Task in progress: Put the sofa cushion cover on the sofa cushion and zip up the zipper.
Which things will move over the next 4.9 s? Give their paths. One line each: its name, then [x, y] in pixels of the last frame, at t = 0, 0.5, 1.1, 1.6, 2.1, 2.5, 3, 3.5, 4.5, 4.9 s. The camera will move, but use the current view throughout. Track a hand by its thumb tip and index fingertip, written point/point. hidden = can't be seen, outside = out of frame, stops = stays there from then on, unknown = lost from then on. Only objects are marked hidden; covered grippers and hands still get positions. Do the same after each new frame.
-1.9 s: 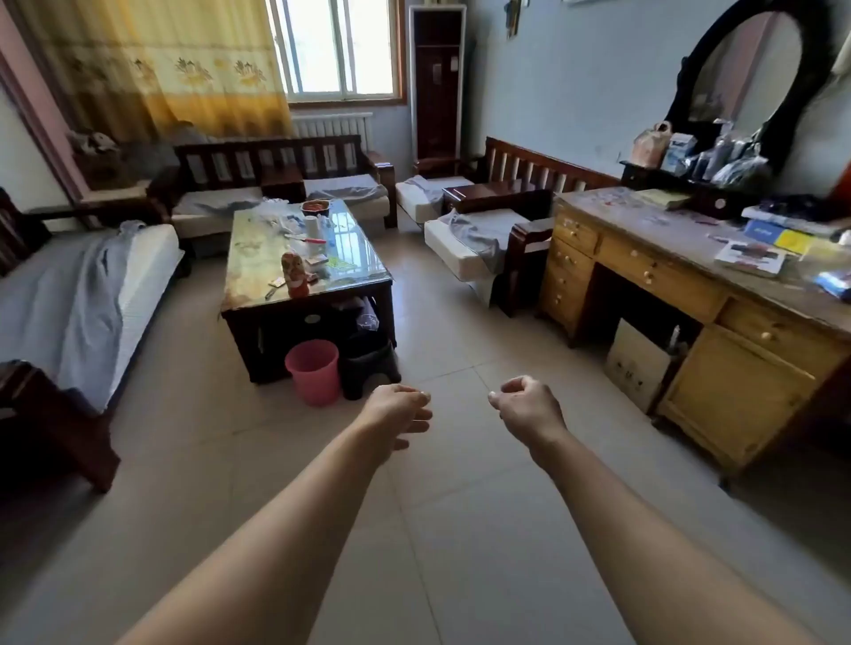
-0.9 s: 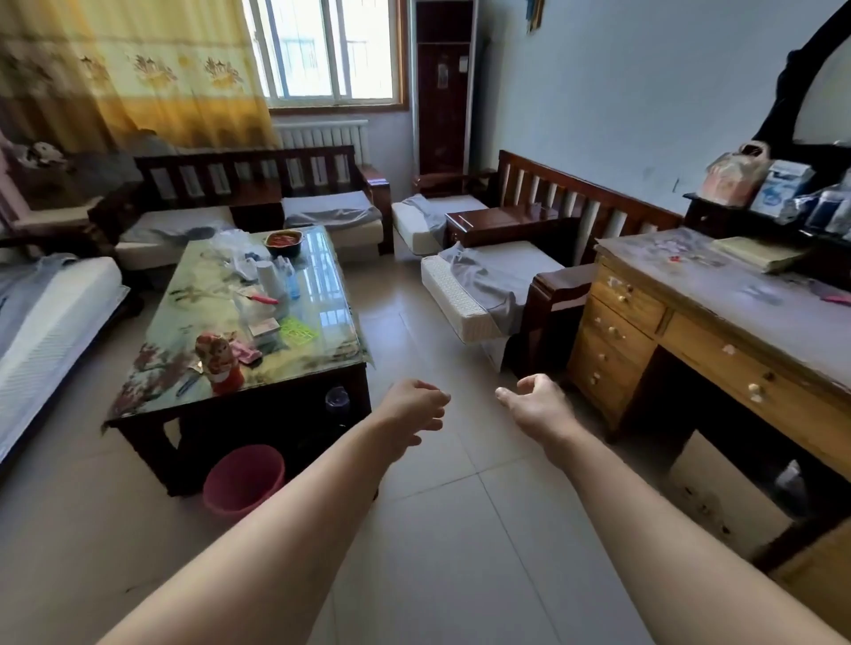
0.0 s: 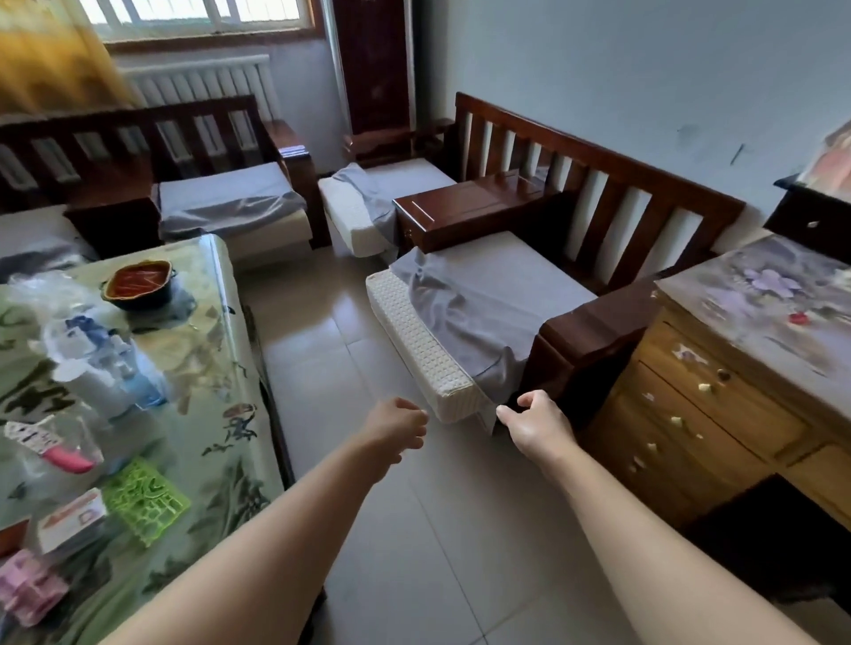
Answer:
grey fabric cushion cover: [487, 299] [487, 299] [487, 299] [485, 318] [481, 321] [474, 326] [471, 337] [471, 339] [469, 339] [485, 332]
left hand: [423, 412]/[425, 418] [451, 334]/[443, 335] [453, 363]/[449, 361] [464, 358]/[451, 353] [440, 377]/[447, 374] [437, 403]/[437, 389] [428, 409]/[430, 411] [427, 427]/[428, 423] [433, 413]/[428, 410] [449, 402]/[447, 399]
right hand: [500, 404]/[520, 397] [483, 354]/[498, 351] [473, 377]/[482, 371] [472, 378]/[480, 377] [468, 386]/[464, 387] [462, 402]/[457, 401] [447, 421]/[446, 419] [448, 434]/[445, 432] [447, 420]/[444, 422] [468, 408]/[464, 410]

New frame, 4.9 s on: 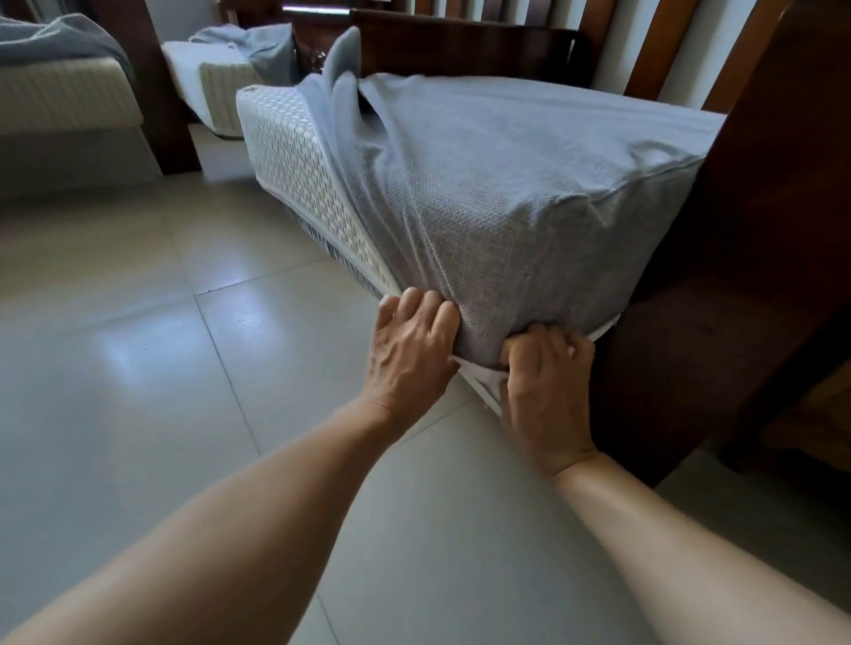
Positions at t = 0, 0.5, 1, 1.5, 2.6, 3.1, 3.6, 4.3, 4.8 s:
grey fabric cushion cover: [505, 186] [508, 186] [509, 185] [512, 173] [536, 45] [511, 28] [466, 40] [419, 25] [376, 9]
left hand: [443, 347]/[440, 328] [451, 353]/[444, 333] [440, 357]/[455, 358] [384, 242]/[391, 259] [358, 219]/[399, 168] [331, 146]/[358, 134] [307, 63]/[316, 61] [316, 83]/[318, 99] [264, 85]/[268, 94]
right hand: [513, 351]/[511, 352] [519, 365]/[515, 376] [511, 384]/[499, 387] [490, 300]/[485, 254] [452, 236]/[434, 166] [358, 176]/[385, 130] [308, 151]/[357, 124] [316, 101]/[327, 105] [273, 85]/[267, 110]

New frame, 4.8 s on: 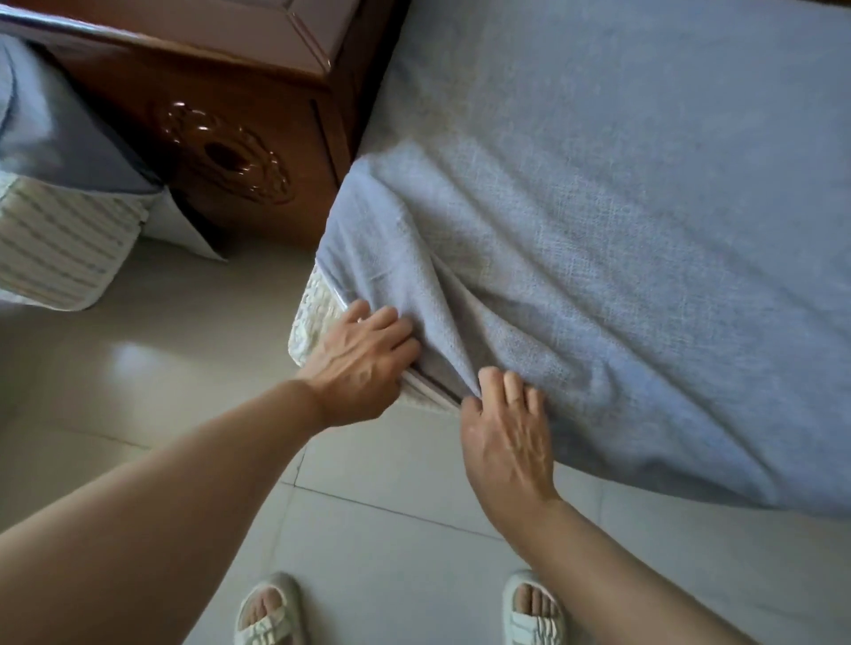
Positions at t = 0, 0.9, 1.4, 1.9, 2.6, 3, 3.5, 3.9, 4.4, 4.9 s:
grey fabric cushion cover: [605, 239] [537, 201] [491, 204] [473, 234] [363, 292] [384, 319] [395, 316] [383, 328] [414, 326] [414, 321]
left hand: [391, 364]/[394, 365] [342, 292]/[344, 300] [308, 293]/[319, 298] [309, 330]/[318, 322] [296, 332]/[294, 343] [312, 360]/[311, 368] [322, 360]/[316, 370] [312, 378]/[317, 381] [329, 373]/[325, 355] [327, 375]/[320, 378]
right hand: [491, 406]/[477, 420] [383, 324]/[371, 333] [292, 368]/[339, 334] [325, 377]/[336, 352] [326, 374]/[311, 374] [343, 398]/[331, 393] [349, 385]/[338, 388] [343, 399]/[328, 401] [362, 400]/[378, 403] [370, 394]/[353, 401]

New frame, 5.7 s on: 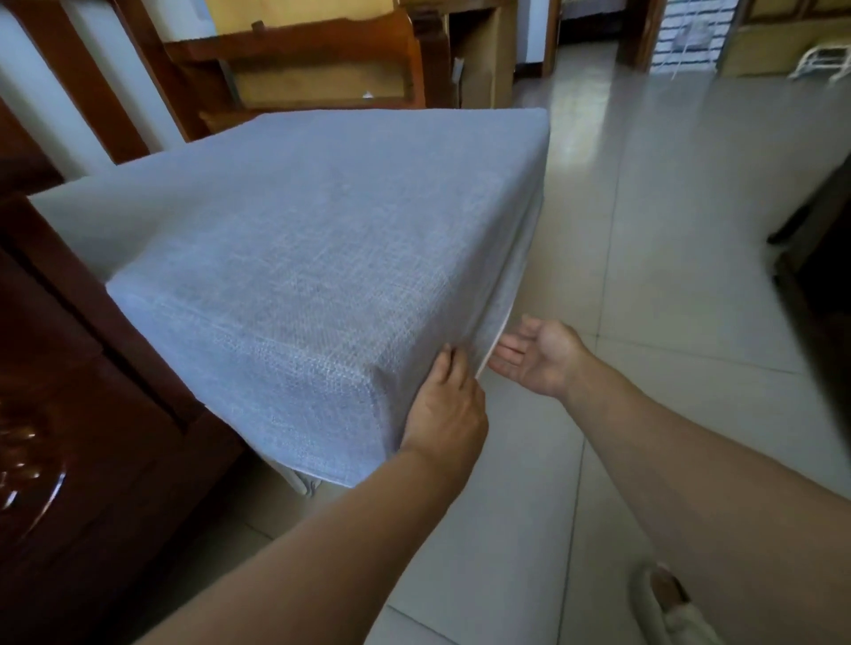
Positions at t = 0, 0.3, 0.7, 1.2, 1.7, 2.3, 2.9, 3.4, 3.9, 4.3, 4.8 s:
grey fabric cushion cover: [339, 239] [341, 245] [347, 244] [371, 222] [356, 219] [309, 100] outside outside outside outside outside
cream woven sofa cushion: [339, 253] [323, 269] [308, 280] [314, 269] [313, 258] [298, 177] [236, 61] outside outside outside outside
left hand: [478, 403]/[476, 360] [495, 371]/[495, 336] [466, 377]/[475, 359] [486, 339]/[483, 316] [487, 319]/[482, 303] [471, 196]/[462, 195] outside/[354, 11] outside outside outside outside
right hand: [515, 322]/[496, 321] [523, 289]/[511, 283] [509, 252]/[498, 252] [508, 243]/[483, 256] [510, 207]/[480, 227] [477, 79]/[455, 122] outside outside outside outside outside

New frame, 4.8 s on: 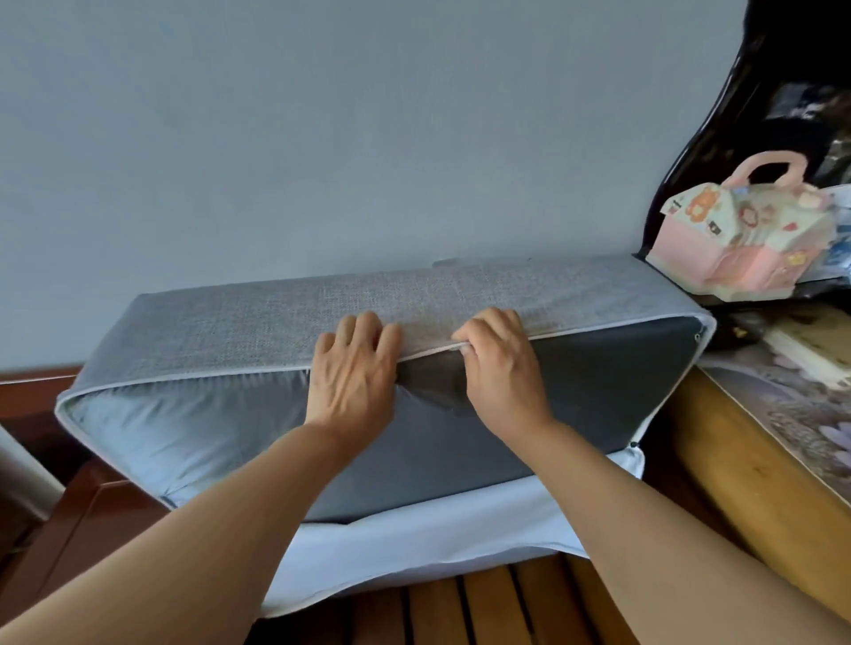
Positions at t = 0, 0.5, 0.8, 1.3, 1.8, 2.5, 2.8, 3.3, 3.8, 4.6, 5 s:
grey fabric cushion cover: [399, 339] [418, 331] [474, 331] [508, 335] [484, 350] [535, 385] [549, 385] [585, 374] [580, 370] [555, 409] [559, 407]
cream woven sofa cushion: [406, 419] [408, 401] [496, 402] [510, 400] [505, 393] [519, 390] [537, 383] [532, 369] stops
left hand: [369, 379]/[379, 355] [500, 385]/[515, 315] [599, 361]/[635, 319] [586, 411]/[632, 393] [576, 421]/[622, 398] [624, 417]/[647, 396] [666, 393]/[657, 371] [710, 332]/[690, 330] [688, 303]/[673, 312] [678, 296]/[667, 299] [677, 298]/[669, 303]
right hand: [471, 347]/[462, 343] [563, 361]/[582, 306] [641, 358]/[679, 300] [647, 422]/[664, 372] [620, 475]/[617, 472] [667, 419]/[648, 421] [692, 387]/[681, 388] [706, 356]/[691, 360] [699, 376]/[679, 369] [645, 447]/[629, 430] [645, 448]/[634, 452]

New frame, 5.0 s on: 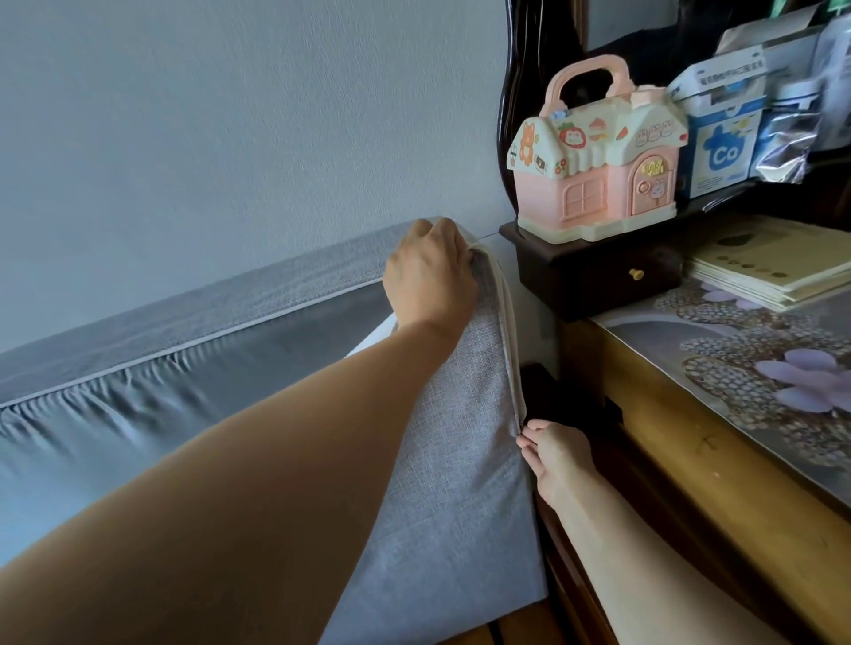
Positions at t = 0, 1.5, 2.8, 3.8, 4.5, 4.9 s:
grey fabric cushion cover: [386, 412] [372, 412] [259, 375] [119, 450] [3, 481] outside
left hand: [457, 244]/[452, 254] [461, 240]/[452, 248] [388, 277]/[391, 268] [64, 401]/[81, 399] outside outside
right hand: [537, 442]/[538, 450] [533, 414]/[526, 414] [433, 247]/[430, 269] [185, 343]/[175, 365] outside outside

